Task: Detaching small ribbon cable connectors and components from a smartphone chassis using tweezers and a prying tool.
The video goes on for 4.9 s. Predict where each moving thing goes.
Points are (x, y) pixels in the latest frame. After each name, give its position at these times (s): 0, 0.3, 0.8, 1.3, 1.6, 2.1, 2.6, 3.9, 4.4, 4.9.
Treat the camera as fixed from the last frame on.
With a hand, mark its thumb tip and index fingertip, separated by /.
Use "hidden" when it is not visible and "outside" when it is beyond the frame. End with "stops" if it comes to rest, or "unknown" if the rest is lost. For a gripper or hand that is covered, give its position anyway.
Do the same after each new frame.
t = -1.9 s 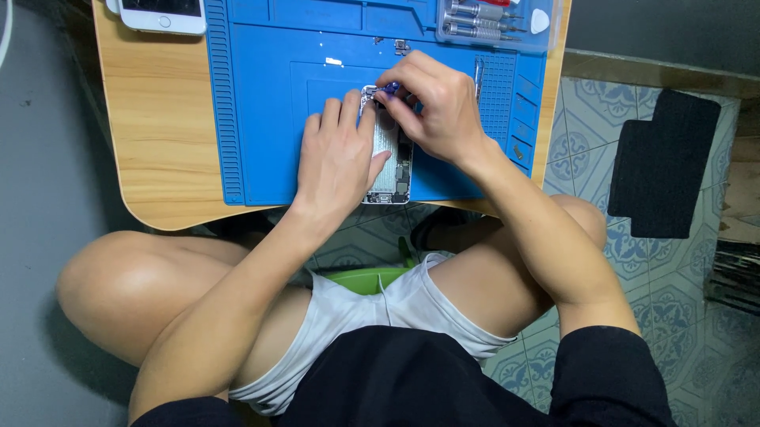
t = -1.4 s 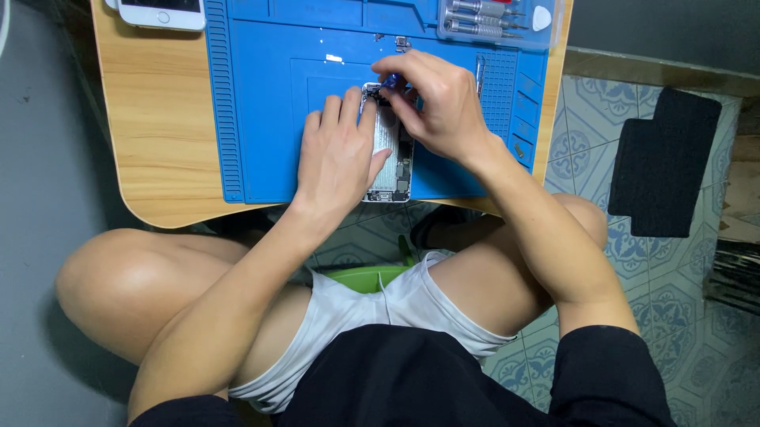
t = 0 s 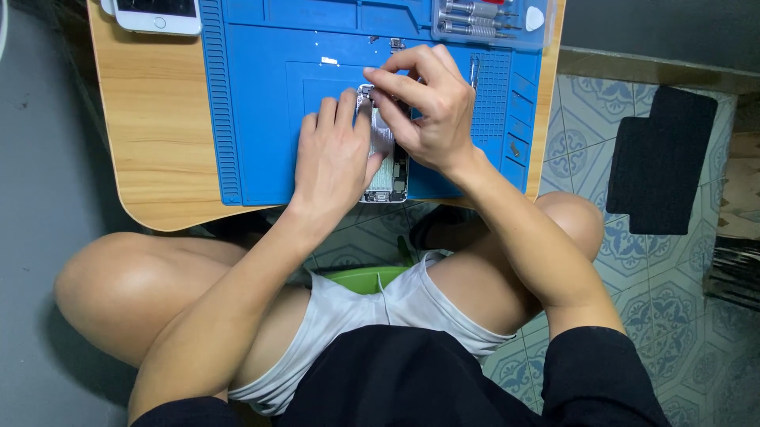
blue-handled precision screwdriver: (378, 87) (378, 86) (378, 85) (378, 85) (379, 84) (381, 82) (409, 61) hidden hidden hidden
left hand: (381, 153)/(363, 108) (380, 153)/(364, 106) (384, 150)/(364, 103) (381, 152)/(364, 106) (381, 151)/(364, 106) (383, 151)/(363, 113) (375, 128)/(363, 100) (388, 107)/(383, 106) (382, 98)/(376, 100) (388, 98)/(386, 98)
right hand: (373, 83)/(366, 72) (378, 82)/(368, 67) (378, 77)/(367, 69) (381, 79)/(368, 67) (381, 82)/(369, 66) (384, 80)/(373, 64) (409, 61)/(412, 29) unknown

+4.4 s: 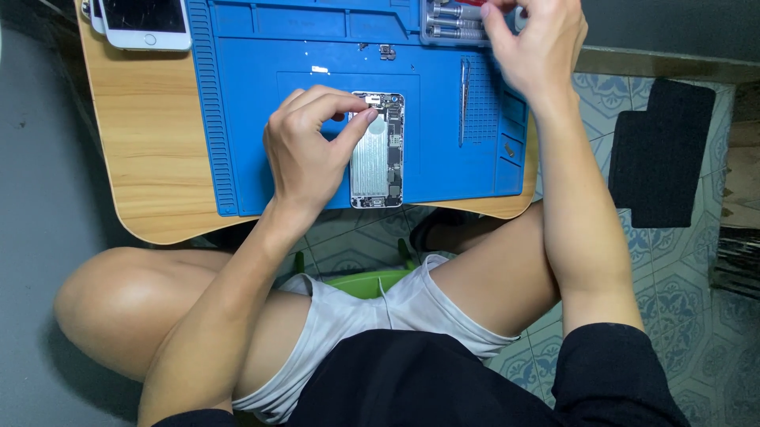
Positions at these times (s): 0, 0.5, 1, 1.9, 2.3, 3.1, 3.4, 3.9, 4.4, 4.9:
curved metal tweezers: (463, 102) (465, 98) hidden hidden (451, 83) (431, 89) (420, 87) hidden (349, 69) (306, 53)
left hand: (372, 108)/(366, 110) (378, 107)/(375, 108) (385, 109)/(377, 110) (394, 121)/(379, 123) (394, 127)/(379, 131) (391, 127)/(378, 130) (389, 125)/(375, 128) (383, 119)/(370, 123) (355, 125)/(348, 99) (360, 118)/(353, 101)
right hand: (485, 7)/(504, 17) (469, 85)/(472, 90) (474, 90)/(472, 63) (449, 103)/(448, 93) (428, 110)/(432, 104) (415, 107)/(420, 102) (411, 104)/(416, 102) (408, 99)/(412, 100) (390, 49)/(393, 45) (343, 48)/(344, 46)

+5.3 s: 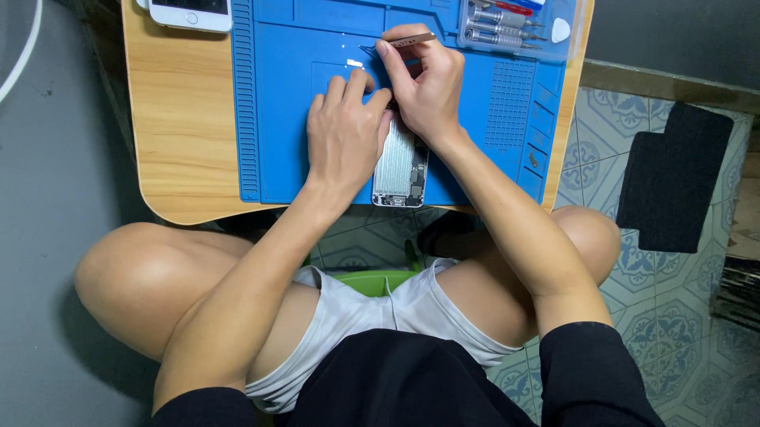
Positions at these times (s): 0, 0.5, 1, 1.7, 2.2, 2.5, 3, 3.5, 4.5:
curved metal tweezers: (400, 43) (450, 68) (450, 80) (448, 81) (447, 80) (452, 78) (442, 33) (403, 17) (404, 17)
small dark metal bracket: hidden (405, 100) (405, 100) (405, 100) (404, 100) (404, 99) (380, 48) (352, 42) (352, 41)
left hand: (387, 110)/(382, 104) (388, 105)/(382, 95) (389, 109)/(380, 93) (389, 110)/(380, 95) (388, 109)/(380, 95) (388, 110)/(379, 92) (394, 121)/(377, 100) (373, 91)/(323, 51) (397, 103)/(345, 51)
right hand: (383, 43)/(383, 42) (424, 70)/(424, 67) (426, 84)/(426, 84) (426, 83)/(425, 85) (425, 82)/(423, 83) (429, 80)/(426, 83) (425, 30)/(424, 31) (390, 13)/(390, 22) (389, 14)/(389, 21)

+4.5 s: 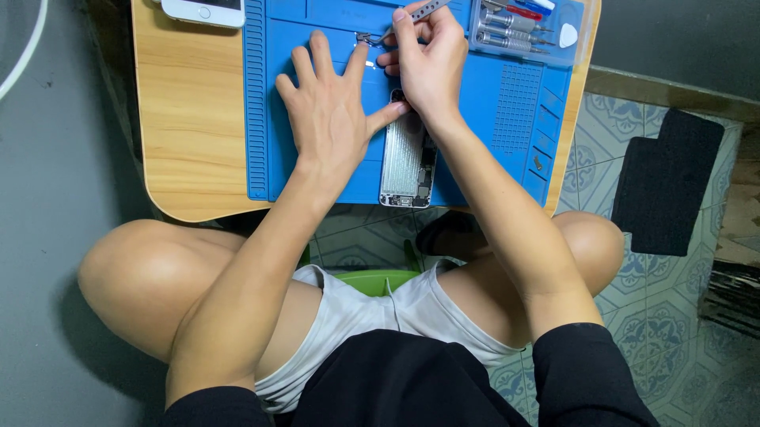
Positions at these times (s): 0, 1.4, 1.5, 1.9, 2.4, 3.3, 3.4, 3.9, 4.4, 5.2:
curved metal tweezers: (416, 15) (420, 26) (417, 31) (411, 27) (411, 39) (408, 37) (408, 36) (405, 36) (408, 39) (503, 82)
left hand: (404, 102)/(355, 48) (402, 118)/(345, 52) (403, 117)/(341, 56) (401, 116)/(342, 54) (402, 115)/(343, 55) (401, 117)/(345, 46) (400, 118)/(345, 44) (398, 117)/(349, 43) (397, 114)/(349, 37) (393, 110)/(345, 43)
right hand: (402, 12)/(401, 19) (401, 26)/(401, 29) (400, 29)/(399, 35) (395, 26)/(392, 29) (395, 36)/(394, 40) (394, 34)/(391, 38) (393, 33)/(391, 38) (390, 33)/(388, 38) (393, 36)/(390, 42) (489, 74)/(482, 72)

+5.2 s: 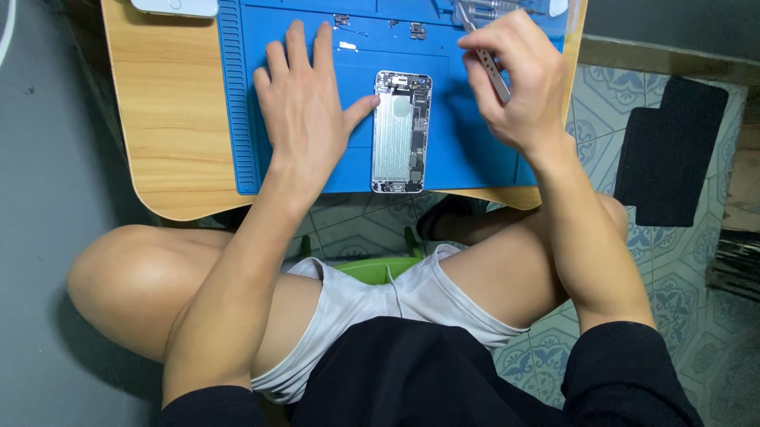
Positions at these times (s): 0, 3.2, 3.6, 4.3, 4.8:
curved metal tweezers: (484, 57) (497, 86) stops
left hand: (378, 95)/(322, 27) (392, 123)/(382, 86) (393, 124)/(381, 84) stops

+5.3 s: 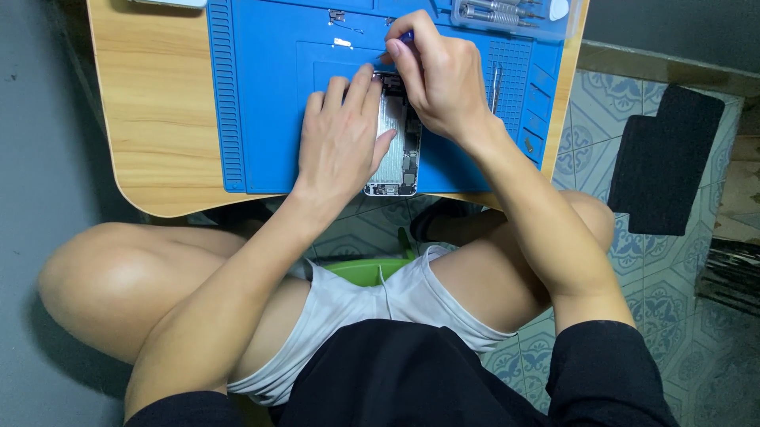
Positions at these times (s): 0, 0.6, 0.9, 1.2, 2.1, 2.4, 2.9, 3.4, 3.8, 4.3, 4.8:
blue-handled precision screwdriver: (399, 44) (390, 53) (389, 57) stops
left hand: (393, 132)/(374, 80) (390, 134)/(373, 91) (389, 133)/(372, 92) (389, 133)/(371, 93) (389, 133)/(373, 92) (390, 133)/(372, 94) (389, 134)/(368, 104) (389, 133)/(371, 88) stops
right hand: (392, 43)/(393, 40) (380, 54)/(385, 53) (380, 58)/(383, 57) (380, 61)/(383, 59) (383, 59)/(384, 59) (384, 59)/(384, 59) (378, 59)/(381, 61) (374, 61)/(370, 46) (382, 62)/(367, 35) stops

